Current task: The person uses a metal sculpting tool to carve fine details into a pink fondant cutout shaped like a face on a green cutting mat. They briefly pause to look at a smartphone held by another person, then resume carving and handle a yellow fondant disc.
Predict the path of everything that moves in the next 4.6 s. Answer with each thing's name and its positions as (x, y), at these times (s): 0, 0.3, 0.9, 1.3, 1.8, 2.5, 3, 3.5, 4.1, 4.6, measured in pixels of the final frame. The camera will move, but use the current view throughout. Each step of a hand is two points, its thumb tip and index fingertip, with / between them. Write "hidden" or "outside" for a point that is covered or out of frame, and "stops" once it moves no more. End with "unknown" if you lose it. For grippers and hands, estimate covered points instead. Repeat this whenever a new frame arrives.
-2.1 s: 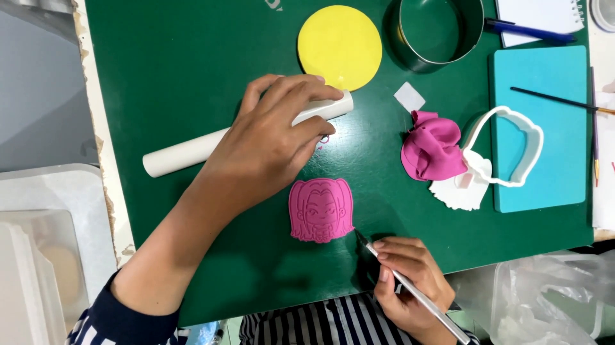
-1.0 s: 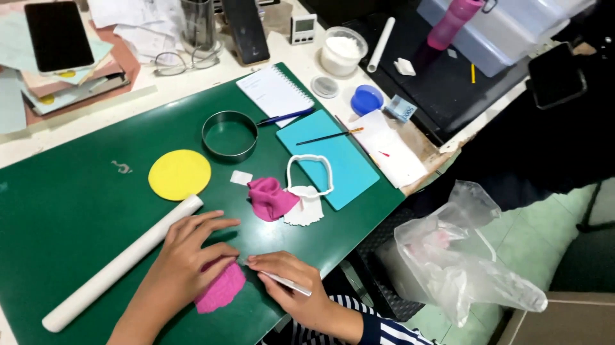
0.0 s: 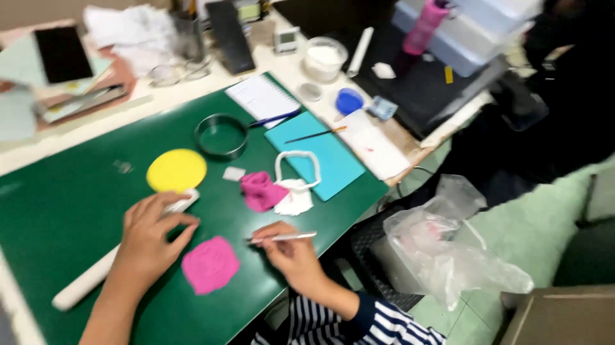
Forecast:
silver metal craft knife: (281, 238) (281, 243) (268, 265) (265, 267) (270, 271) (278, 274) (262, 249) (241, 331) (231, 335) (232, 334)
left hand: (192, 230)/(194, 226) (192, 236)/(187, 238) (189, 234)/(194, 234) (186, 233)/(191, 233) (183, 233)/(189, 234) (188, 238)/(193, 236) (218, 254)/(216, 259) (192, 230)/(183, 237) (186, 230)/(181, 235) (186, 229)/(183, 234)
right hand: (264, 239)/(255, 239) (263, 249)/(256, 249) (245, 266)/(240, 263) (242, 268)/(237, 266) (245, 272)/(242, 273) (252, 274)/(251, 279) (242, 254)/(237, 254) (218, 327)/(214, 324) (216, 330)/(208, 327) (214, 326)/(209, 325)

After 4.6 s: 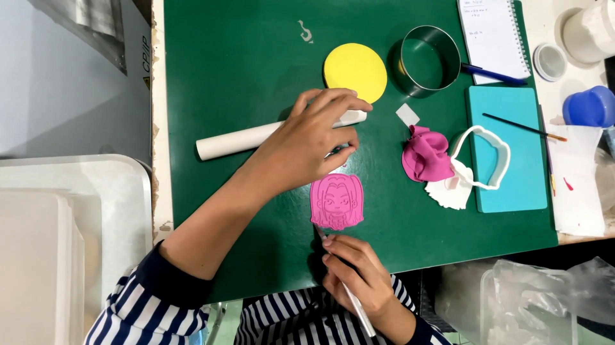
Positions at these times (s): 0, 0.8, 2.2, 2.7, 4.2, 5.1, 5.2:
silver metal craft knife: (346, 285) (345, 286) (427, 233) (363, 278) (369, 274) (377, 271) (380, 272)
left hand: (351, 146)/(346, 149) (350, 145)/(347, 148) (361, 171)/(353, 171) (359, 143)/(354, 143) (349, 139)/(360, 138) stops
right hand: (331, 263)/(325, 258) (331, 262)/(325, 260) (406, 215)/(401, 212) (345, 265)/(336, 259) (350, 260)/(340, 257) (356, 260)/(349, 258) (358, 262)/(350, 261)

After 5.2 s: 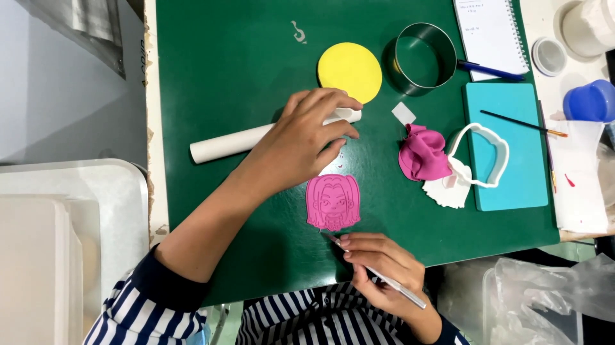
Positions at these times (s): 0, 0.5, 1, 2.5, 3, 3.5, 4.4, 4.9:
silver metal craft knife: (376, 272) (372, 268) (376, 270) (411, 218) (411, 217) (425, 232) (372, 275) (369, 278)
left hand: (342, 139)/(352, 139) (342, 139)/(352, 138) (343, 140)/(352, 137) (369, 196)/(375, 186) (360, 184)/(353, 185) (357, 168)/(342, 159) (355, 158)/(346, 156) (354, 157)/(346, 156)
right hand: (354, 262)/(346, 261) (350, 260)/(342, 256) (352, 257)/(344, 255) (392, 210)/(382, 200) (396, 209)/(386, 199) (413, 222)/(403, 205) (350, 263)/(341, 256) (348, 267)/(341, 255)

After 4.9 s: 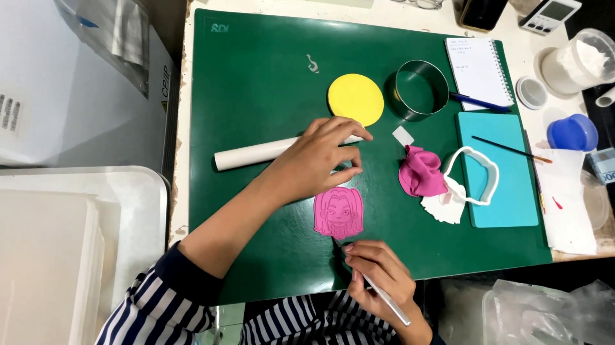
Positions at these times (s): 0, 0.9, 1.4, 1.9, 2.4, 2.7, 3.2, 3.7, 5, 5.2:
silver metal craft knife: (372, 283) (382, 279) (376, 281) (399, 271) (412, 248) (377, 285) (372, 286) (380, 281) (393, 267) (398, 266)
left hand: (358, 172)/(351, 172) (358, 180)/(357, 179) (357, 178)/(356, 177) (359, 184)/(355, 187) (363, 199)/(356, 202) (361, 182)/(340, 180) (362, 182)/(352, 180) stops
right hand: (353, 271)/(346, 262) (360, 267)/(351, 262) (354, 268)/(347, 262) (376, 257)/(367, 255) (397, 236)/(387, 228) (356, 271)/(350, 267) (351, 274)/(346, 265) (359, 267)/(352, 264) (373, 254)/(362, 258) (376, 253)/(366, 255)

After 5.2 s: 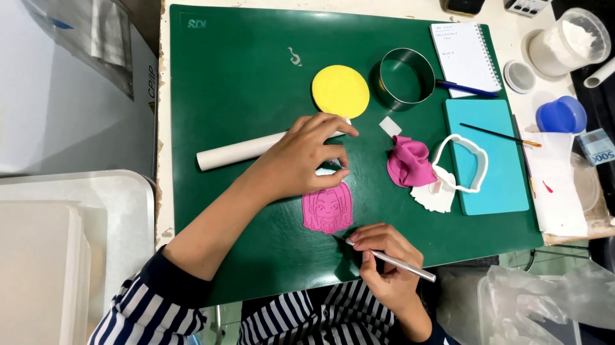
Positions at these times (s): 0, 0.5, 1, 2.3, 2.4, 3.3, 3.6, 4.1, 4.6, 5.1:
silver metal craft knife: (386, 258) (406, 232) (406, 246) (389, 250) (391, 250) (390, 250) (395, 250) (410, 233) (400, 249) (392, 252)
left hand: (347, 173)/(339, 172) (355, 194)/(358, 183) (349, 172)/(330, 167) (341, 158)/(340, 160) (341, 159)/(340, 160) (339, 158)/(339, 161) (338, 158)/(340, 160) (359, 213)/(365, 190) (353, 175)/(335, 172) (352, 165)/(341, 163)
right hand: (364, 246)/(354, 249) (394, 223)/(386, 215) (386, 239)/(378, 236) (368, 247)/(361, 246) (368, 245)/(362, 246) (370, 243)/(364, 246) (372, 243)/(366, 244) (395, 224)/(390, 217) (380, 242)/(375, 243) (369, 246)/(366, 247)

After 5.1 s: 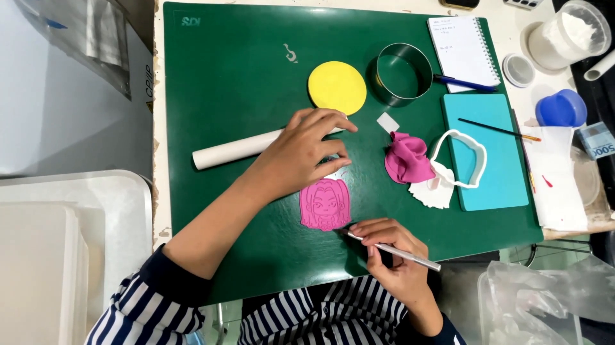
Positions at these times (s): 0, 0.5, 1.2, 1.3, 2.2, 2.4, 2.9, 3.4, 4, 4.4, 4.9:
silver metal craft knife: (390, 249) (388, 247) (396, 246) (403, 244) (391, 249) (389, 247) (390, 246) (399, 242) (394, 209) (361, 170) (353, 170)
left hand: (349, 163)/(338, 160) (348, 164)/(341, 162) (346, 163)/(339, 161) (345, 166)/(340, 165) (344, 160)/(328, 159) (345, 159)/(333, 157) (343, 159)/(333, 159) (342, 160)/(334, 161) (363, 200)/(366, 195) (344, 170)/(352, 163) (330, 171)/(337, 166)
right hand: (367, 244)/(363, 244) (366, 241)/(362, 243) (373, 239)/(370, 242) (380, 236)/(375, 237) (370, 242)/(366, 243) (368, 241)/(364, 242) (369, 239)/(365, 240) (378, 234)/(373, 237) (392, 211)/(382, 203) outside outside

